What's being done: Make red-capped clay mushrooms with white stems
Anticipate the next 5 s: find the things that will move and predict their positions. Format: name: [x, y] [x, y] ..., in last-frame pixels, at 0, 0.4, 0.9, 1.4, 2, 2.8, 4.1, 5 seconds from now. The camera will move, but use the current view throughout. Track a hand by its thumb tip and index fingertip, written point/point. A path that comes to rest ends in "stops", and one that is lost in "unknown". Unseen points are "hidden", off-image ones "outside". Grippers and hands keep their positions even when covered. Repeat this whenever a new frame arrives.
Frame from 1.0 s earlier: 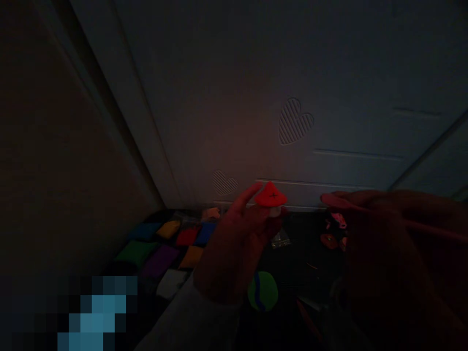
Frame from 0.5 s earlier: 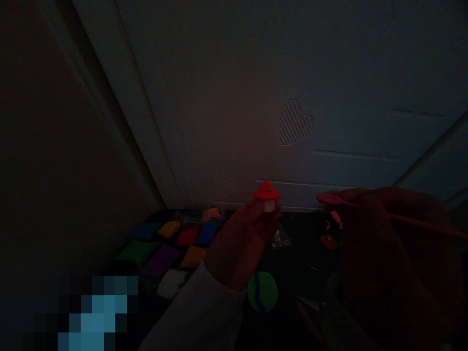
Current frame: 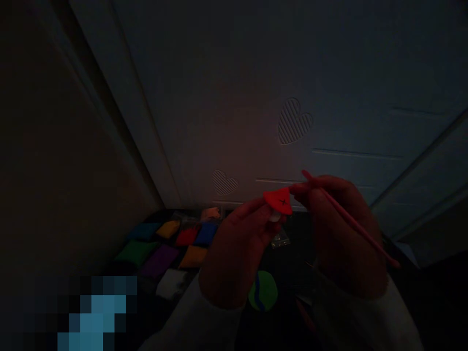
red-capped clay mushroom: [278, 204] [290, 213] [291, 217] [296, 217] [297, 219] [302, 218] [309, 217] [279, 205]
pink sculpting tool: [350, 219] [349, 218] [352, 223] [353, 220] [353, 221] [356, 220] [336, 207] [361, 204]
left hand: [272, 204]/[277, 200] [280, 208]/[283, 203] [279, 206]/[284, 206] [298, 234]/[287, 209] [299, 236]/[293, 213] [274, 207]/[283, 208] [302, 241]/[290, 231] [279, 211]/[279, 200]
right hand: [314, 194]/[314, 183] [307, 203]/[313, 186] [304, 216]/[316, 193] [309, 218]/[320, 193] [310, 221]/[322, 198] [319, 218]/[330, 196] [321, 209]/[322, 190] [338, 186]/[328, 180]

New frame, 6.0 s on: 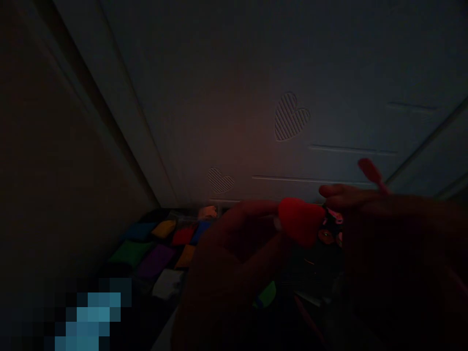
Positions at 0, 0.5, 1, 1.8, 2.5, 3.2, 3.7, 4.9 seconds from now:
red-capped clay mushroom: [299, 220] [309, 233] [309, 235] [309, 235] [307, 234] [302, 230] [300, 231] [301, 224]
pink sculpting tool: [409, 221] [405, 234] [407, 238] [406, 240] [408, 240] [411, 245] [413, 248] [413, 251]
left hand: [298, 231]/[291, 210] [298, 246]/[301, 223] [298, 246]/[301, 221] [297, 246]/[301, 218] [293, 244]/[300, 220] [289, 239]/[291, 215] [284, 238]/[286, 215] [282, 240]/[294, 225]
right hand: [370, 230]/[371, 214] [337, 243]/[374, 225] [328, 249]/[359, 225] [327, 248]/[359, 228] [325, 246]/[357, 224] [321, 245]/[355, 226] [328, 242]/[356, 231] [322, 245]/[349, 226]

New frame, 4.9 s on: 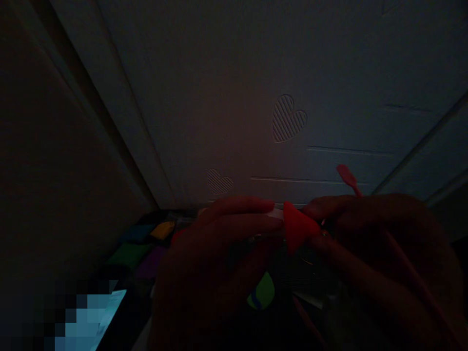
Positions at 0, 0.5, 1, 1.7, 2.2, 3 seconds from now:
red-capped clay mushroom: [295, 226] [296, 226] [295, 227] [286, 225] [296, 229] [269, 195]
pink sculpting tool: [399, 253] [398, 252] [398, 249] [399, 245] [399, 247] [407, 212]
left hand: [278, 242]/[289, 228] [270, 242]/[289, 226] [266, 246]/[288, 228] [278, 234]/[280, 215] [286, 238]/[291, 219] [259, 203]/[258, 200]
right hand: [315, 246]/[340, 228] [316, 243]/[341, 227] [323, 240]/[349, 233] [322, 239]/[353, 223] [315, 237]/[343, 224] [369, 190]/[357, 171]

